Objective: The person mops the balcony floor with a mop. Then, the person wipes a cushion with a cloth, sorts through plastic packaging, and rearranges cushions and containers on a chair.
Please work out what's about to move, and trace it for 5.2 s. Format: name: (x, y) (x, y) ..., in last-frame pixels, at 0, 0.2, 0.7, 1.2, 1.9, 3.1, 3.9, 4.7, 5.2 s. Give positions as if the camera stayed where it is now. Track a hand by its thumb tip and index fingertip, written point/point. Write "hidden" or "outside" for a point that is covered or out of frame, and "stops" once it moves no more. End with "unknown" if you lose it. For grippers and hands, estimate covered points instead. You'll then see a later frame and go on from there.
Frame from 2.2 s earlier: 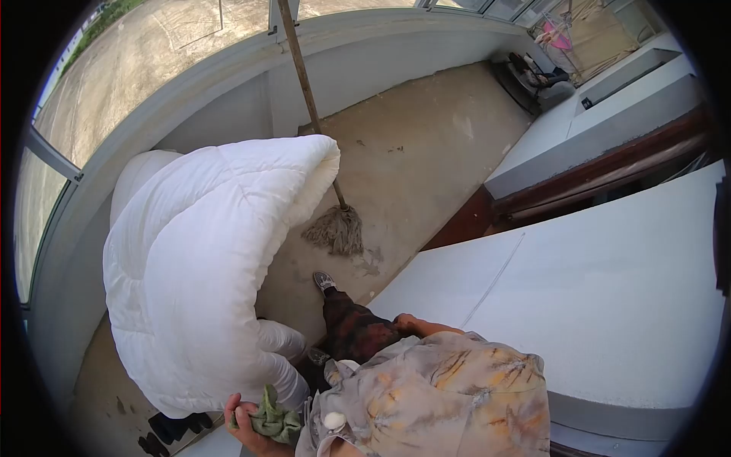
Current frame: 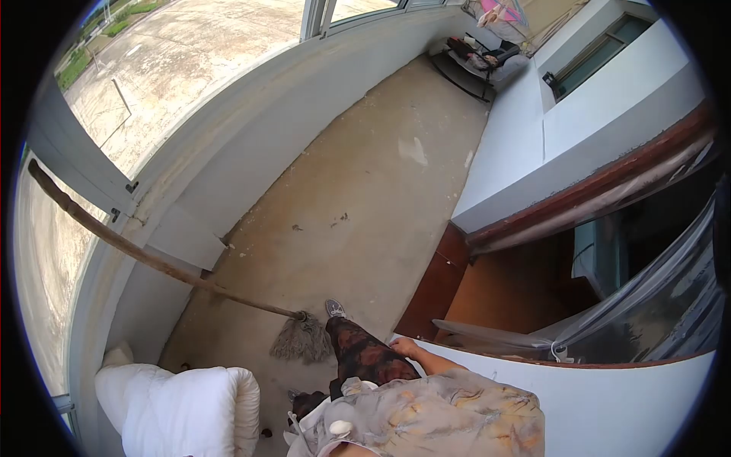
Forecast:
wooden-handled string mop: (188, 278) (188, 278) (188, 278) (188, 278) (197, 259) (308, 151) (358, 116) (369, 99) (343, 140)
green cloth: hidden (205, 396) (190, 335) (203, 304) (224, 252) (327, 194) (353, 155) (366, 144) (334, 195)
left hand: outside/(185, 454) (179, 384)/(172, 371) (164, 314)/(149, 308) (185, 284)/(170, 289) (200, 237)/(198, 247) (313, 190)/(305, 185) (355, 138)/(355, 133) (373, 124)/(369, 119) (332, 178)/(331, 173)
right hand: (391, 350)/(390, 348) (416, 322)/(411, 323) (422, 293)/(418, 294) (373, 196)/(370, 196) (334, 138)/(327, 138) (357, 9)/(346, 21) (469, 36)/(465, 51) (472, 12)/(462, 22) (432, 35)/(428, 45)

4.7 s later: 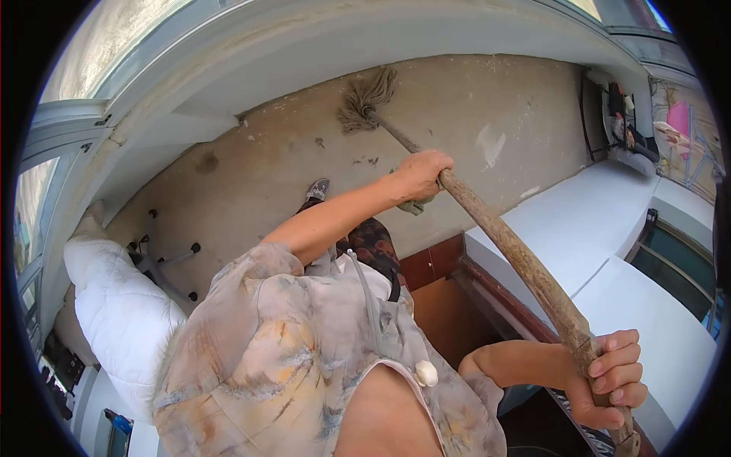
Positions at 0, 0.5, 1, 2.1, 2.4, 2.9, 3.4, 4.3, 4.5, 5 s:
wooden-handled string mop: (457, 189) (375, 213) (304, 225) (541, 201) (561, 161) (572, 135) (534, 135) (421, 218) (406, 227) (361, 262)
green cloth: (413, 203) (329, 241) (278, 256) (502, 173) (521, 128) (547, 106) (512, 102) (419, 174) (387, 201) (310, 256)
left hand: (445, 182)/(446, 173) (345, 211)/(349, 202) (283, 235)/(278, 228) (517, 196)/(519, 193) (538, 148)/(537, 144) (558, 129)/(562, 124) (515, 126)/(522, 126) (406, 198)/(413, 203) (373, 226)/(377, 231) (291, 280)/(296, 279)
right hand: (616, 426)/(611, 395) (607, 296)/(586, 290) (412, 209)/(413, 212) (604, 319)/(594, 316) (593, 235)/(588, 236) (570, 193)/(577, 192) (522, 188)/(535, 183) (347, 309)/(354, 302) (282, 336)/(285, 330) (274, 316)/(271, 310)

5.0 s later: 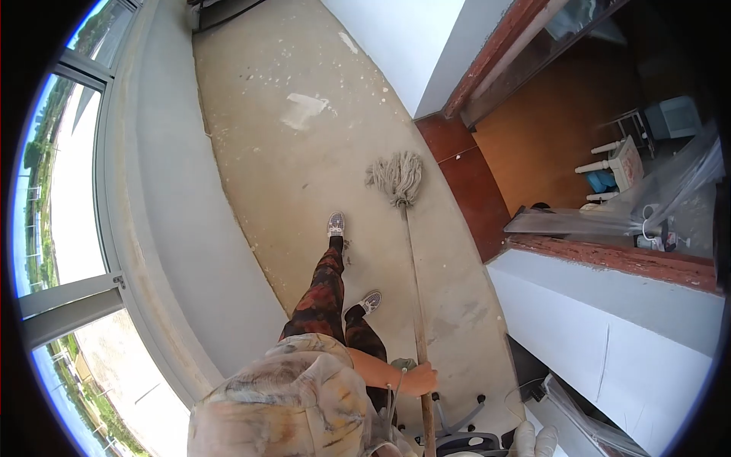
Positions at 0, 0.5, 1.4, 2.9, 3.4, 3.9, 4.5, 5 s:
wooden-handled string mop: (417, 314) (392, 186) (291, 32) (262, 106) (205, 56) (196, 23) (207, 22) (204, 16)
green cloth: (402, 369) (374, 222) (291, 153) (277, 148) (214, 86) (203, 45) (210, 33) (198, 21)
left hand: (420, 392)/(421, 386) (402, 236)/(408, 227) (302, 133)/(302, 122) (299, 139)/(301, 133) (228, 75)/(230, 68) (218, 30)/(218, 23) (222, 19)/(222, 16) (208, 10)/(208, 7)
right hand: (428, 436)/(431, 427) (443, 355)/(443, 350) (309, 74)/(320, 71) (324, 161)/(339, 171) (224, 68)/(228, 76) (211, 13)/(213, 18) (222, 9)/(227, 10) (213, 1)/(218, 6)

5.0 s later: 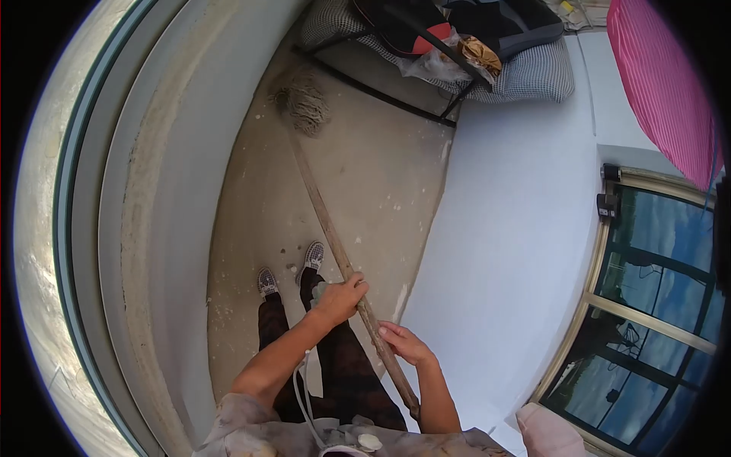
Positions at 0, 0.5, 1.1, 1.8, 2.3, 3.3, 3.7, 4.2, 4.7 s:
wooden-handled string mop: (336, 246) (358, 189) (349, 142) (373, 116) (375, 111) (385, 105) (379, 105) (386, 95) (381, 83)
green cloth: (320, 294) (343, 234) (341, 178) (387, 141) (392, 141) (402, 135) (392, 136) (403, 128) hidden
gold and clear plastic packaging: (466, 57) (466, 57) (466, 57) (469, 59) (480, 50) (469, 74) stops
left hand: (355, 302)/(362, 291) (382, 247)/(391, 232) (384, 198)/(391, 181) (427, 158)/(430, 147) (431, 159)/(434, 150) (439, 156)/(442, 148) (435, 155)/(438, 147) (445, 148)/(447, 139) (452, 139)/(455, 130)
right hand: (381, 329)/(374, 323) (431, 156)/(426, 158) (451, 42)/(464, 51) (475, 47)/(474, 51) (504, 31)/(500, 30) (457, 61)/(459, 56) (489, 63)/(480, 50) (453, 13)/(445, 9) (437, 36)/(440, 41)

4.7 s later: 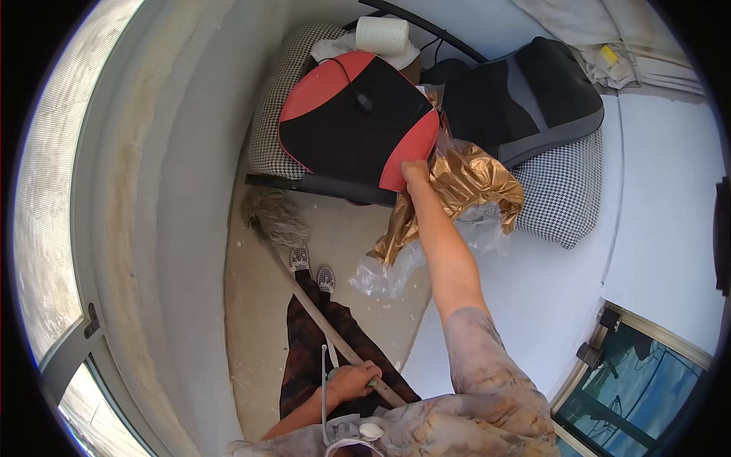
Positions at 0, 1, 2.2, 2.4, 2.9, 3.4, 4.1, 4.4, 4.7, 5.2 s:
wooden-handled string mop: (314, 313) (318, 293) (322, 277) (322, 274) (320, 267) (328, 268) (337, 276) (338, 277) (338, 281) (347, 284)
green cloth: hidden hidden (394, 341) (397, 335) (408, 330) hidden hidden hidden (399, 327) (354, 321)
red and black cushion: (359, 120) (357, 124) (315, 113) stops
cream plastic pot: (382, 35) (382, 35) (382, 35) (382, 35) (359, 30) (376, 38) (375, 37) (420, 65) (434, 107) (415, 114)
left hand: (371, 389)/(378, 377) (377, 360)/(389, 348) (395, 347)/(402, 333) (397, 344)/(404, 330) (412, 321)/(410, 324) (415, 312)/(411, 323) (415, 322)/(413, 318) (408, 329)/(411, 317) (403, 331)/(408, 318) (374, 311)/(378, 292)
right hand: (405, 164)/(413, 163) (414, 135)/(412, 144) (377, 94)/(378, 105) (386, 88)/(398, 96) (365, 53)/(376, 18) (379, 64)/(401, 41) (384, 35)/(392, 35) (431, 76)/(429, 73) (446, 113)/(449, 108) (388, 203)/(373, 183)

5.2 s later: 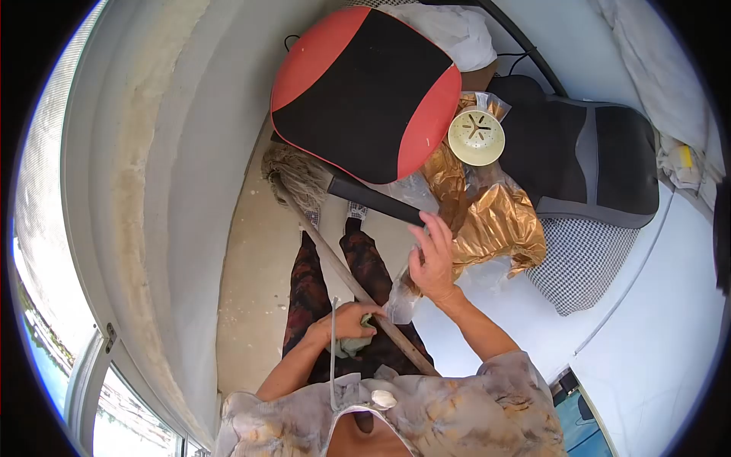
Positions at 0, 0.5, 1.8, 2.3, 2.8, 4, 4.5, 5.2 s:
wooden-handled string mop: (356, 291) (400, 258) (390, 257) stops
green cloth: (355, 337) (286, 240) (410, 121) (385, 62) (388, 11) (376, 150) (391, 121) (302, 0)
left hand: (375, 333)/(383, 314) (274, 208)/(277, 201) (382, 122)/(369, 106) (297, 84)/(272, 76) (288, 83)/(273, 82) (309, 95)/(281, 89) (310, 96)/(277, 91) (302, 109)/(278, 101)
right hand: (421, 248)/(414, 226) (431, 292)/(445, 281) (417, 117)/(419, 104) (378, 93)/(385, 61) (388, 14)/(403, 0) (388, 166)/(391, 141) (394, 145)/(412, 119) (302, 16)/(296, 1)

